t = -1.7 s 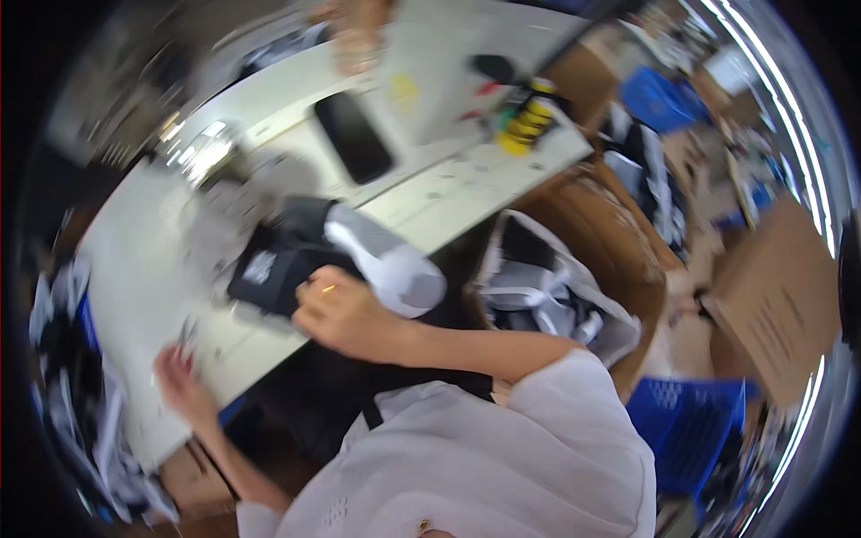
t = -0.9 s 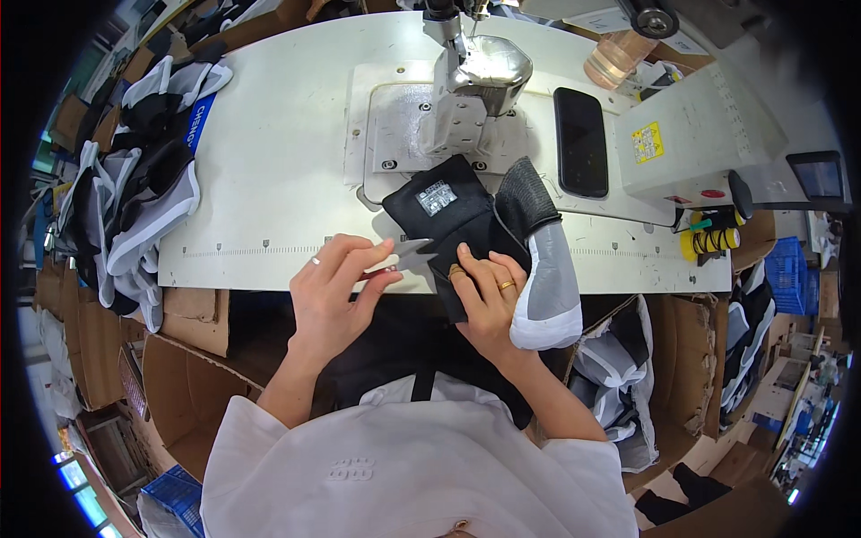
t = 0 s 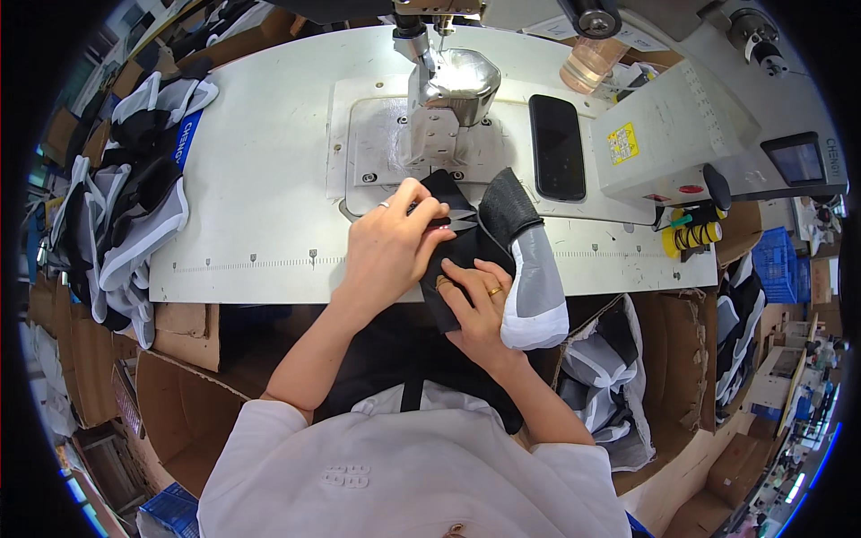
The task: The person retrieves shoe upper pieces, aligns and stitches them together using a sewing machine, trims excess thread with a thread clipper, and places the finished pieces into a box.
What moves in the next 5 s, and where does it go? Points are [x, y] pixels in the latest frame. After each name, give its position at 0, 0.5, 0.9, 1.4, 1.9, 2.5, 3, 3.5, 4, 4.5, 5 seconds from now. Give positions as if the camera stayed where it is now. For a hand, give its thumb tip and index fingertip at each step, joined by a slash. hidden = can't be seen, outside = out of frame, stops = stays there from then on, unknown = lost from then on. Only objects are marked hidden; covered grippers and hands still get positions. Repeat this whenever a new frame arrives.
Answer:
red thread clipper: [447, 222] [392, 228] [475, 244] [316, 194] [279, 207] stops
black and grey shoe upper: [495, 256] [598, 308] [601, 341] [581, 371] hidden hidden hidden hidden hidden hidden hidden
black and grey shoe upper: hidden hidden hidden hidden [124, 218] [143, 205] [178, 132] [175, 146] [248, 56] [376, 85] [404, 130]
left hand: [443, 230]/[435, 216] [412, 225]/[403, 192] [460, 232]/[465, 218] [300, 188]/[296, 169] [165, 215]/[150, 198] [132, 174]/[126, 176] [210, 160]/[194, 161] [177, 191]/[127, 120] [241, 41]/outside [314, 41]/[313, 31] [378, 150]/[404, 127]
right hand: [450, 318]/[441, 284] [658, 305]/[647, 278] [649, 355]/[658, 340] [566, 398]/[569, 395] [585, 362]/[581, 355] [471, 340]/[456, 314] [228, 80]/[240, 72] [210, 37]/[219, 84] [564, 87]/[545, 127] [539, 65]/[535, 58] [518, 121]/[510, 121]

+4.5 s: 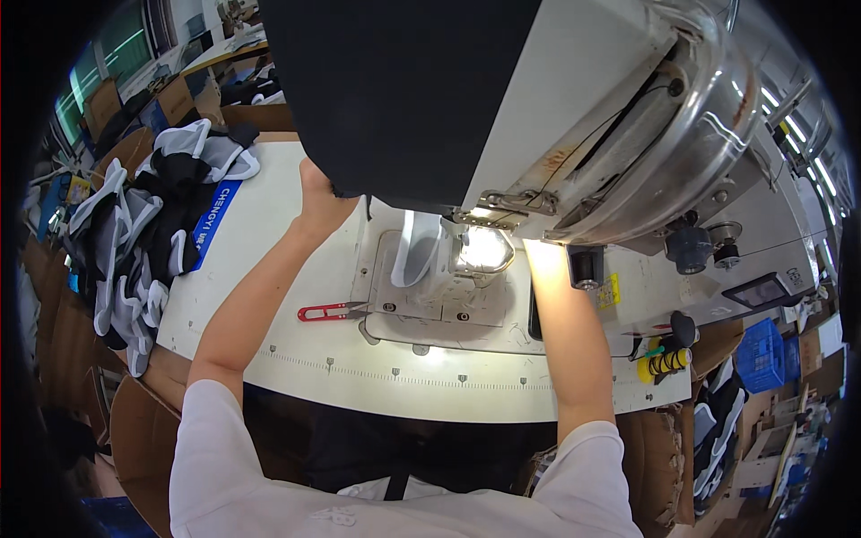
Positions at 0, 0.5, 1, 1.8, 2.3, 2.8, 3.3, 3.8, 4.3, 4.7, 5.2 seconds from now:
black and grey shoe upper: [410, 229] [435, 291] [443, 285] [437, 291] [436, 300] [445, 296] [446, 296] [447, 297] [448, 287] [448, 273] [460, 266]
left hand: [364, 169]/[365, 161] [411, 301]/[435, 289] [426, 283]/[443, 266] [432, 306]/[448, 269] [432, 291]/[449, 262] [431, 293]/[451, 259] [427, 294]/[448, 260] [430, 299]/[454, 268] [431, 301]/[452, 281] [423, 298]/[448, 274] [420, 280]/[446, 260]
right hand: [545, 217]/[543, 209] [522, 280]/[515, 281] [538, 262]/[536, 267] [489, 289]/[491, 263] [476, 291]/[481, 263] [474, 289]/[498, 250] [467, 293]/[505, 250] [472, 290]/[510, 248] [477, 282]/[507, 262] [479, 272]/[494, 301] [478, 279]/[511, 247]

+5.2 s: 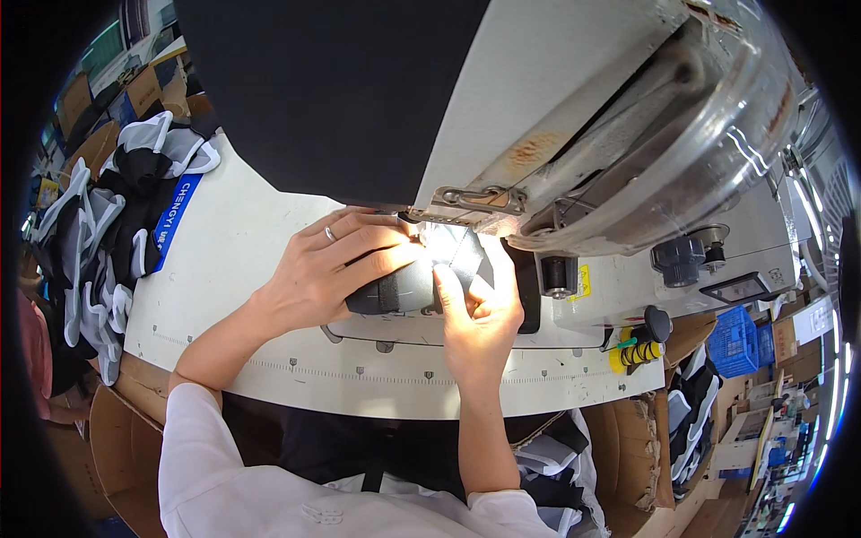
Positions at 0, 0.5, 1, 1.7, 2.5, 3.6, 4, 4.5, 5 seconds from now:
black and grey shoe upper: [420, 262] [417, 247] [412, 247] [405, 239] [357, 218] [261, 314] [262, 330] [369, 336] [378, 321]
left hand: [378, 278]/[405, 256] [369, 265]/[401, 258] [384, 286]/[399, 270] [381, 251]/[396, 244] [321, 192]/[343, 168] [210, 339]/[185, 261] [177, 318]/[194, 283] [341, 355]/[327, 346] [365, 286]/[343, 320]
right hand: [441, 275]/[476, 239] [439, 273]/[467, 236] [443, 271]/[469, 238] [449, 256]/[457, 242] outside [300, 342]/[295, 321] [356, 329]/[353, 339] [432, 282]/[434, 270] [448, 283]/[472, 262]

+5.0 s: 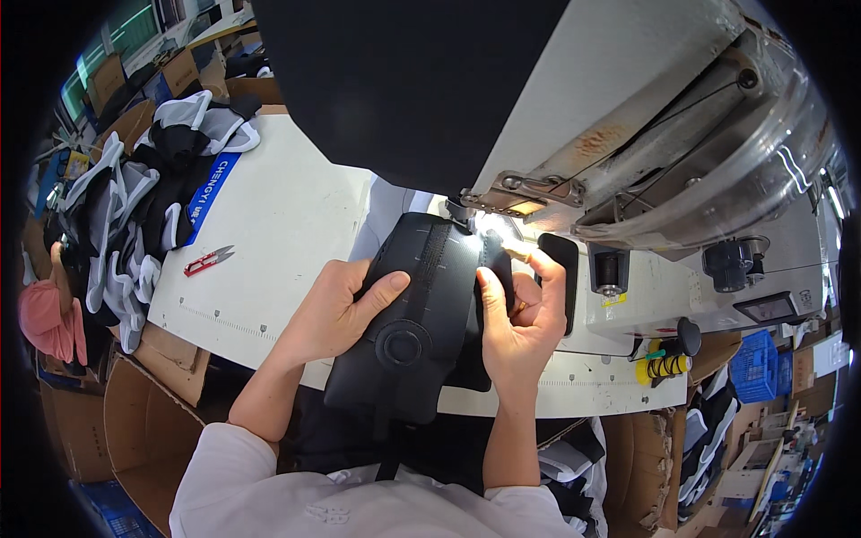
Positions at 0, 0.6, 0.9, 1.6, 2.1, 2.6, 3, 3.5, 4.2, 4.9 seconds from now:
black and grey shoe upper: [414, 309] [415, 305] [413, 303] [415, 297] [450, 308] [441, 300] [451, 284] [461, 283] [461, 283] [475, 284]
left hand: [405, 273]/[378, 305] [405, 264]/[379, 297] [404, 258]/[386, 294] [403, 251]/[383, 225] [394, 408]/[421, 393] [423, 395]/[442, 379] [406, 353]/[448, 344] [382, 344]/[437, 323] [384, 344]/[446, 318] [389, 305]/[449, 286]
right hand: [488, 277]/[514, 257] [483, 275]/[488, 255] [484, 273]/[488, 250] [487, 290]/[496, 261] [502, 324]/[484, 313] [518, 312]/[492, 295] [524, 289]/[495, 270] [510, 300]/[492, 280] [509, 296]/[483, 286] [518, 258]/[528, 238]

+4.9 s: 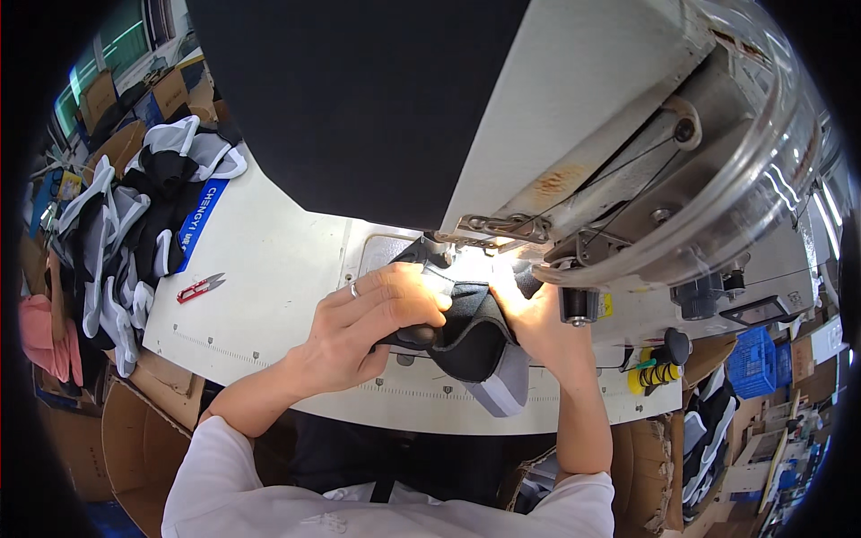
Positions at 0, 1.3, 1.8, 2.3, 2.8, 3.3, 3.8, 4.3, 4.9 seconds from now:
black and grey shoe upper: [457, 309] [460, 302] [343, 269] [417, 268] [416, 283] [420, 278] [419, 269] stops
left hand: [374, 333]/[430, 314] [408, 303]/[440, 282] [291, 185]/[283, 164] [405, 300]/[421, 288] [390, 319]/[413, 314] [398, 319]/[414, 319] [412, 316]/[406, 318] [404, 306]/[398, 318] [406, 306]/[404, 318]
right hand: [500, 281]/[510, 260] [506, 282]/[513, 275] [531, 276]/[544, 265] [547, 246]/[535, 241] [469, 276]/[473, 275] [458, 288]/[478, 282] [506, 262]/[505, 261] [502, 266]/[500, 253] [500, 273]/[507, 257]

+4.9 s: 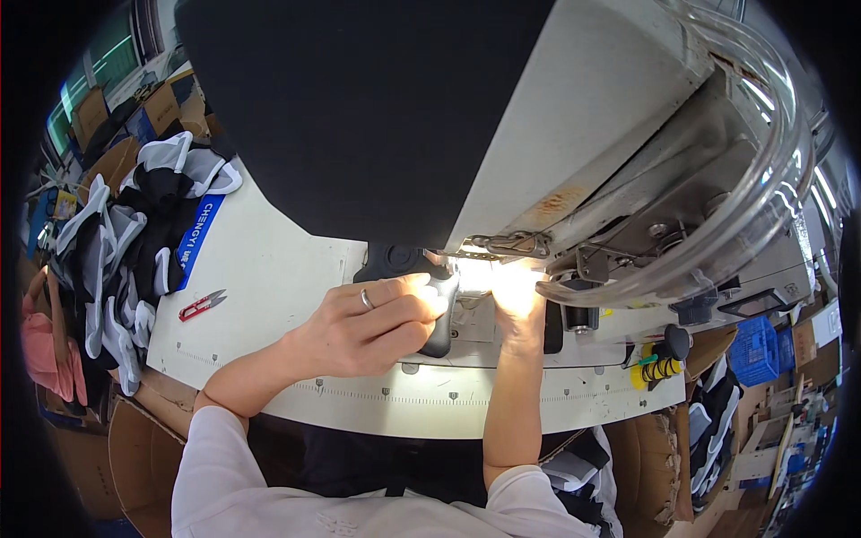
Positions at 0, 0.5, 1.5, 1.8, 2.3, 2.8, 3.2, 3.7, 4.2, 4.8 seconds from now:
red thread clipper: [202, 305] [202, 305] [202, 305] [202, 305] [202, 305] [202, 305] [202, 305] [202, 305] [206, 315] [336, 405]
black and grey shoe upper: [414, 282] [420, 285] [300, 303] [374, 368] [414, 355] [402, 355] [402, 344] [413, 348] [427, 373] [412, 378]
left hand: [409, 318]/[408, 329] [397, 305]/[413, 305] [231, 181]/[236, 182] [387, 270]/[394, 259] [415, 243]/[426, 224] [418, 236]/[421, 224] [412, 222]/[416, 219] [420, 212]/[425, 196] [206, 321]/[206, 307] [349, 406]/[334, 398]
right hand: [499, 278]/[505, 262] [493, 263]/[511, 245] [321, 318]/[334, 312] [412, 345]/[421, 347] [455, 306]/[453, 310] [445, 311]/[445, 311] [447, 297]/[453, 299] [486, 311]/[467, 307] [404, 417]/[395, 404] [395, 418]/[392, 408]

